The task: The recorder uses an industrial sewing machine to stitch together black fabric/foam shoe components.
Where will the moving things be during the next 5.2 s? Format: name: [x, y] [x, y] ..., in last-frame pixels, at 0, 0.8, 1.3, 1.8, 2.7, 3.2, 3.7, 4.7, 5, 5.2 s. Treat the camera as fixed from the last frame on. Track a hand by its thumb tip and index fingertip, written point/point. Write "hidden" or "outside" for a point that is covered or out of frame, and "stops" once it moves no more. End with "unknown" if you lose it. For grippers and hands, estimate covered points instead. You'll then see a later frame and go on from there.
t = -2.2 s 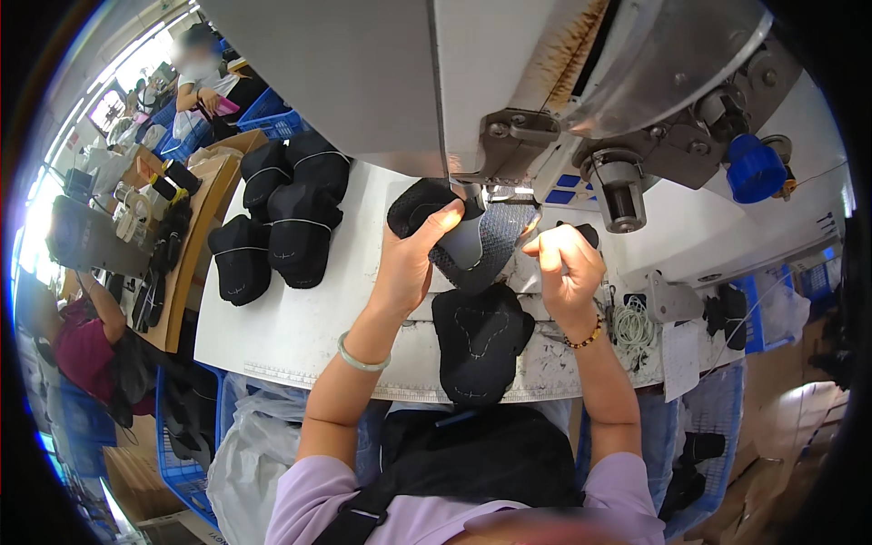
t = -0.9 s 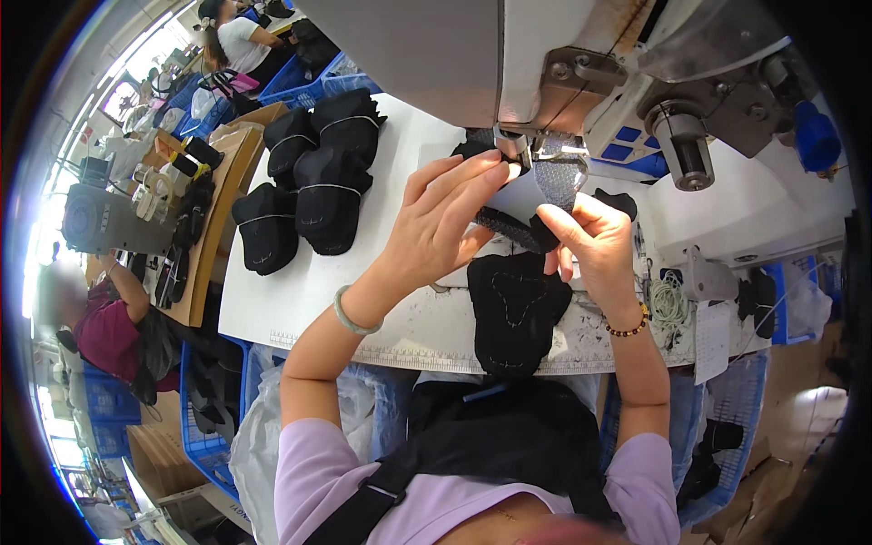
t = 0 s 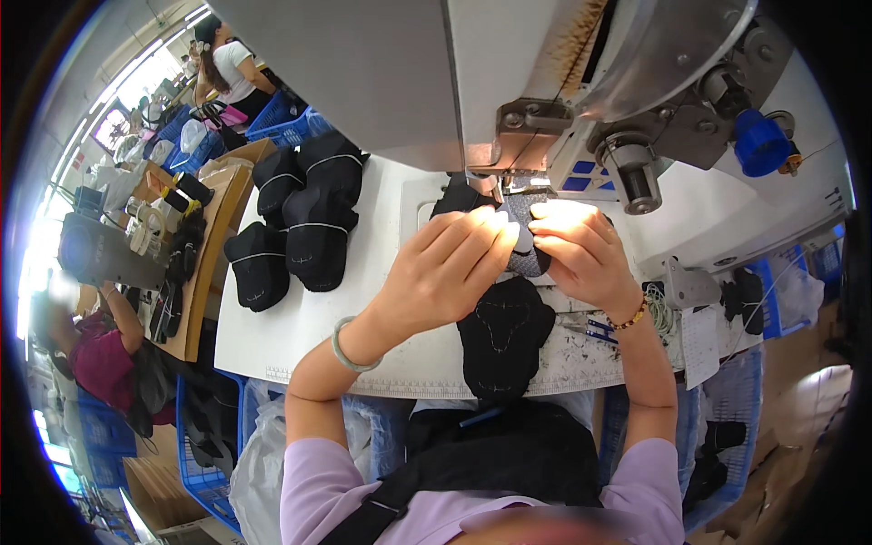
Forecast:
black mesh shoe tongue with sewn patch: [518, 234] [496, 228] [488, 216] [493, 216] [502, 214] [464, 225] [489, 246] [503, 248] [499, 239] [494, 235]
left hand: [490, 254]/[506, 229] [468, 226]/[486, 209] [463, 213]/[476, 195] [462, 216]/[479, 203] [465, 228]/[483, 210] [459, 232]/[473, 197] [451, 251]/[490, 217] [459, 257]/[492, 222] [459, 247]/[492, 210] [461, 236]/[490, 205]
right hand: [546, 248]/[541, 239] [524, 252]/[516, 238] [514, 239]/[509, 221] [515, 237]/[515, 215] [516, 243]/[511, 223] [523, 231]/[520, 211] [523, 241]/[530, 224] [529, 267]/[530, 258] [529, 256]/[527, 246] [527, 249]/[521, 237]

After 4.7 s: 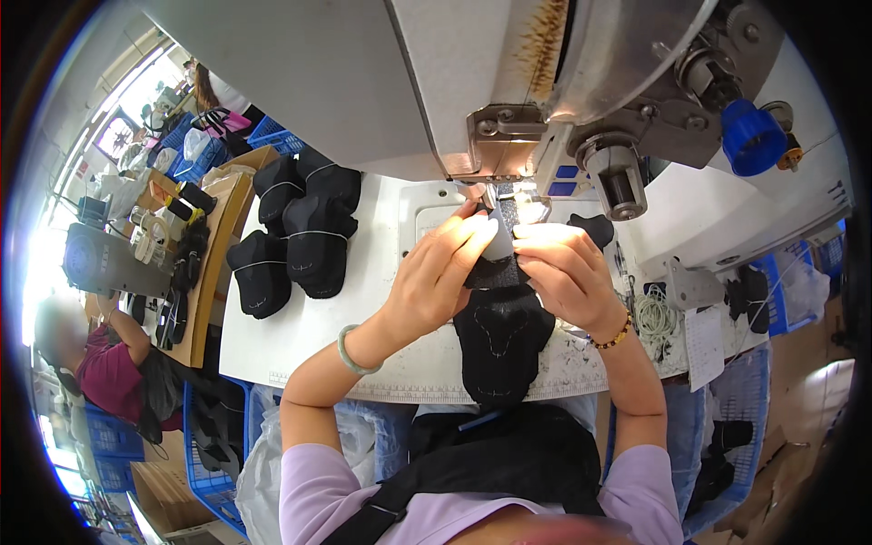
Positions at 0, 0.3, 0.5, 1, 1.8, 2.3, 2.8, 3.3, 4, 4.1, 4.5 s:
black mesh shoe tongue with sewn patch: [497, 252] [494, 243] [488, 239] [484, 223] [455, 214] [452, 227] [461, 241] [473, 244] [501, 246] [504, 246] [508, 244]
left hand: [455, 261]/[485, 226] [455, 251]/[486, 214] [457, 240]/[483, 209] [464, 222]/[476, 200] [450, 182]/[461, 182] [458, 193]/[476, 189] [457, 208]/[469, 207] [459, 214]/[471, 212] [488, 241]/[491, 226] [491, 241]/[494, 226] [498, 239]/[500, 230]
right hand: [524, 270]/[525, 261] [524, 259]/[521, 250] [522, 252]/[515, 240] [513, 241]/[510, 222] [515, 235]/[513, 217] [510, 245]/[504, 225] [504, 263]/[488, 242] [521, 256]/[499, 243] [534, 253]/[537, 234] [537, 251]/[541, 234] [545, 245]/[545, 228]

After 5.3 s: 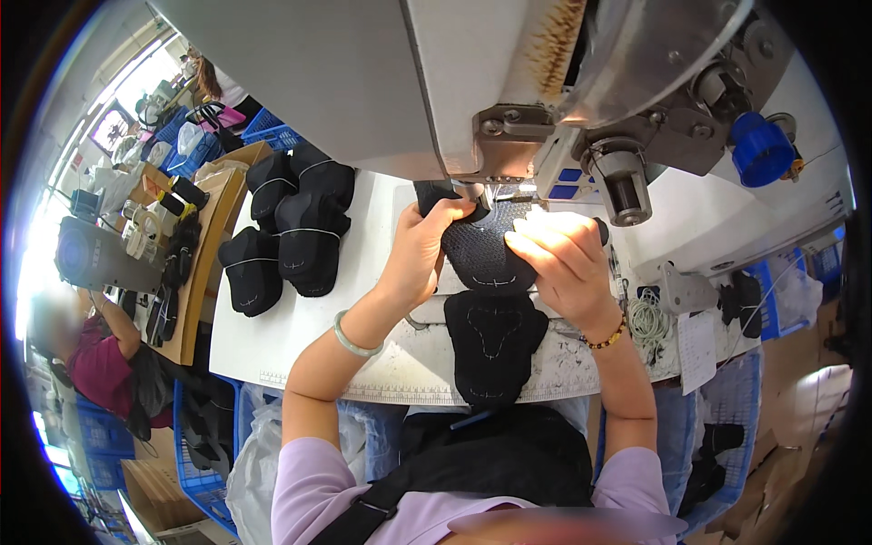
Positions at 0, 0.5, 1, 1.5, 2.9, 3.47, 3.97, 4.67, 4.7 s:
black mesh shoe tongue with sewn patch: [485, 243] [486, 236] [488, 234] [379, 295] [370, 294] stops
black mesh shoe tongue with chalk marks: [492, 346] [492, 346] [492, 346] [492, 346] [488, 296] [487, 294] [469, 293] [479, 248] [480, 247]
small black T-shaped patch: hidden hidden hidden [585, 232] [503, 285] [491, 279] [467, 273] [471, 209] [472, 208]
left hand: [460, 203]/[473, 196] [457, 198]/[472, 194] [441, 184]/[453, 178] [368, 273]/[347, 244] [488, 282]/[490, 268] [485, 284]/[492, 273] [459, 266]/[466, 255] [459, 190]/[470, 187] [459, 191]/[471, 187]
right hand: [528, 256]/[513, 240] [528, 254]/[516, 228] [556, 236]/[537, 220] [590, 247]/[601, 230] [513, 296]/[527, 294] [500, 291]/[523, 296] [508, 300]/[490, 310] [515, 262]/[500, 226] [515, 262]/[500, 225]

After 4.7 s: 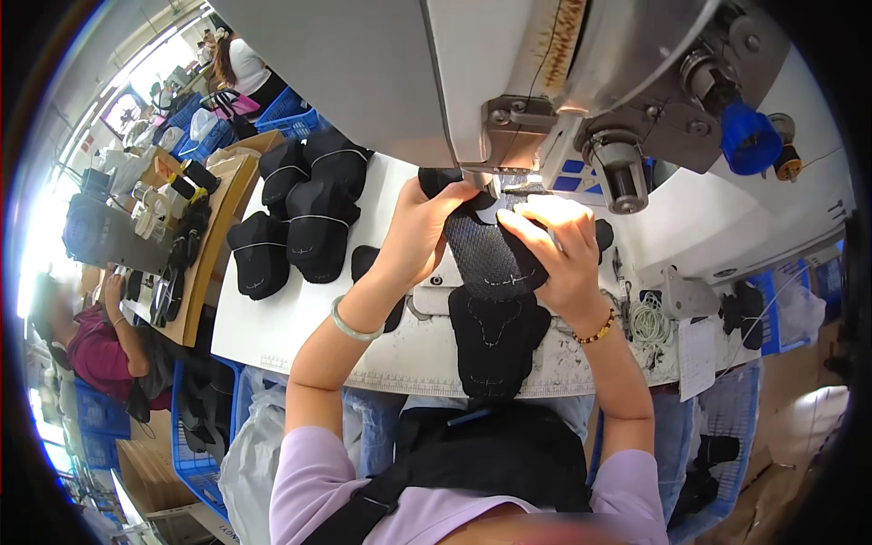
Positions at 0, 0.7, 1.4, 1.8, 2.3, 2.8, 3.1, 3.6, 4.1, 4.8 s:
black mesh shoe tongue with chalk marks: [485, 238] [489, 237] [484, 244] [484, 233] [487, 229] [485, 219] [490, 222] [492, 222] [482, 229] [488, 230]
small black T-shaped patch: [480, 200] [484, 203] [482, 209] [474, 197] [455, 192] [447, 190] [453, 214] [455, 216] [466, 228] [490, 230]
left hand: [468, 183]/[479, 180] [478, 200]/[486, 199] [473, 205]/[483, 197] [475, 196]/[482, 195] [471, 195]/[483, 188] [478, 198]/[489, 192] [482, 208]/[483, 194] [461, 222]/[467, 205] [466, 202]/[474, 189] [478, 213]/[483, 212]
right hand: [519, 256]/[505, 218] [524, 253]/[508, 214] [517, 262]/[499, 231] [520, 256]/[505, 216] [526, 250]/[508, 232] [546, 246]/[529, 219] [571, 234]/[550, 204] [564, 212]/[557, 187] [561, 208]/[572, 191] [533, 234]/[513, 247]

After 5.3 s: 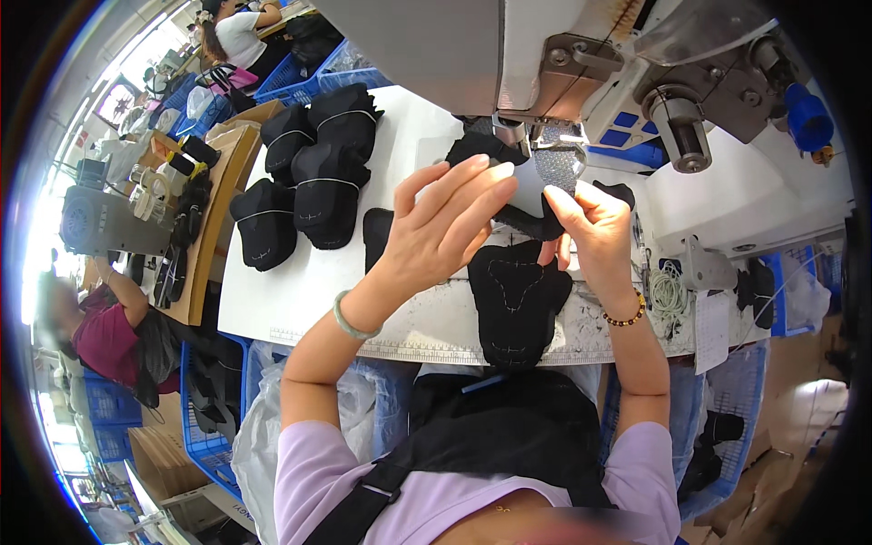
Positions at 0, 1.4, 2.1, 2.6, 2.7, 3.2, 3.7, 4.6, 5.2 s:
black mesh shoe tongue with chalk marks: [525, 184] [531, 191] [507, 181] [510, 175] [511, 177] [520, 172] [526, 170] [488, 192] [514, 202]
small black T-shaped patch: [520, 185] [531, 186] [510, 168] [505, 164] [506, 166] [513, 162] [501, 169] [480, 182] [505, 196]
left hand: [480, 216]/[507, 180] [499, 194]/[521, 180] [488, 171]/[504, 157] [479, 175]/[493, 159] [478, 175]/[495, 159] [487, 179]/[504, 159] [481, 186]/[507, 165] [473, 192]/[503, 159] [466, 219]/[512, 172]
right hand: [547, 195]/[536, 204] [558, 211]/[560, 196] [534, 206]/[530, 187] [535, 196]/[536, 174] [535, 196]/[536, 174] [529, 204]/[529, 185] [542, 200]/[541, 181] [549, 194]/[549, 168] [546, 203]/[557, 184]

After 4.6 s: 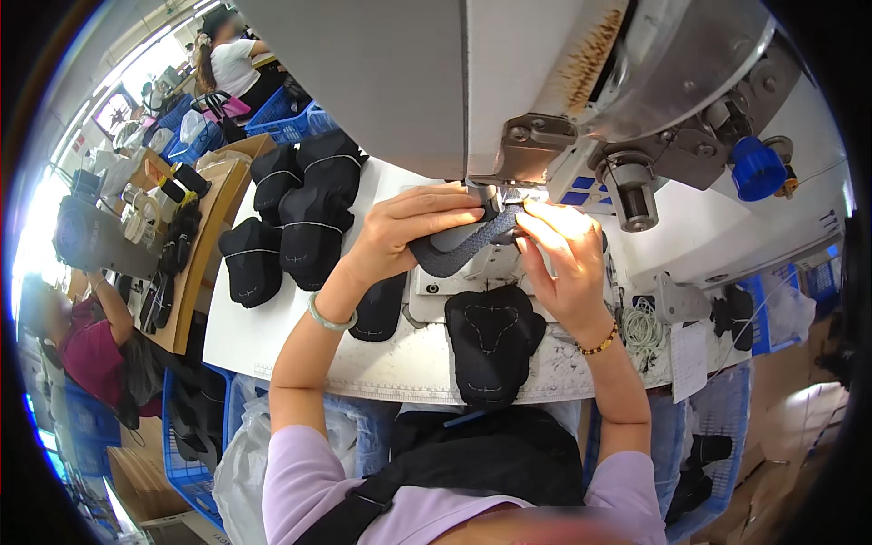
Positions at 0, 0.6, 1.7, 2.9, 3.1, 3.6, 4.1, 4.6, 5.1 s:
black mesh shoe tongue with chalk marks: [463, 243] [488, 251] [498, 250] [476, 219] [461, 217] [456, 233] [460, 242] [471, 250] [479, 254]
small black T-shaped patch: [456, 233] [480, 246] [498, 238] [474, 213] [465, 210] [467, 215] [464, 214] [465, 229] [465, 237]
left hand: [449, 242]/[478, 211] [443, 268]/[486, 224] [455, 258]/[486, 221] [439, 202]/[442, 179] [455, 182]/[464, 182] [458, 203]/[474, 193] [461, 219]/[473, 199] [461, 225]/[472, 200] [467, 234]/[475, 218]
right hand: [521, 243]/[521, 219] [518, 251]/[528, 234] [524, 271]/[523, 258] [514, 245]/[510, 229] [515, 244]/[513, 227] [515, 250]/[508, 225] [499, 266]/[488, 244] [512, 265]/[499, 250] [526, 263]/[514, 243]

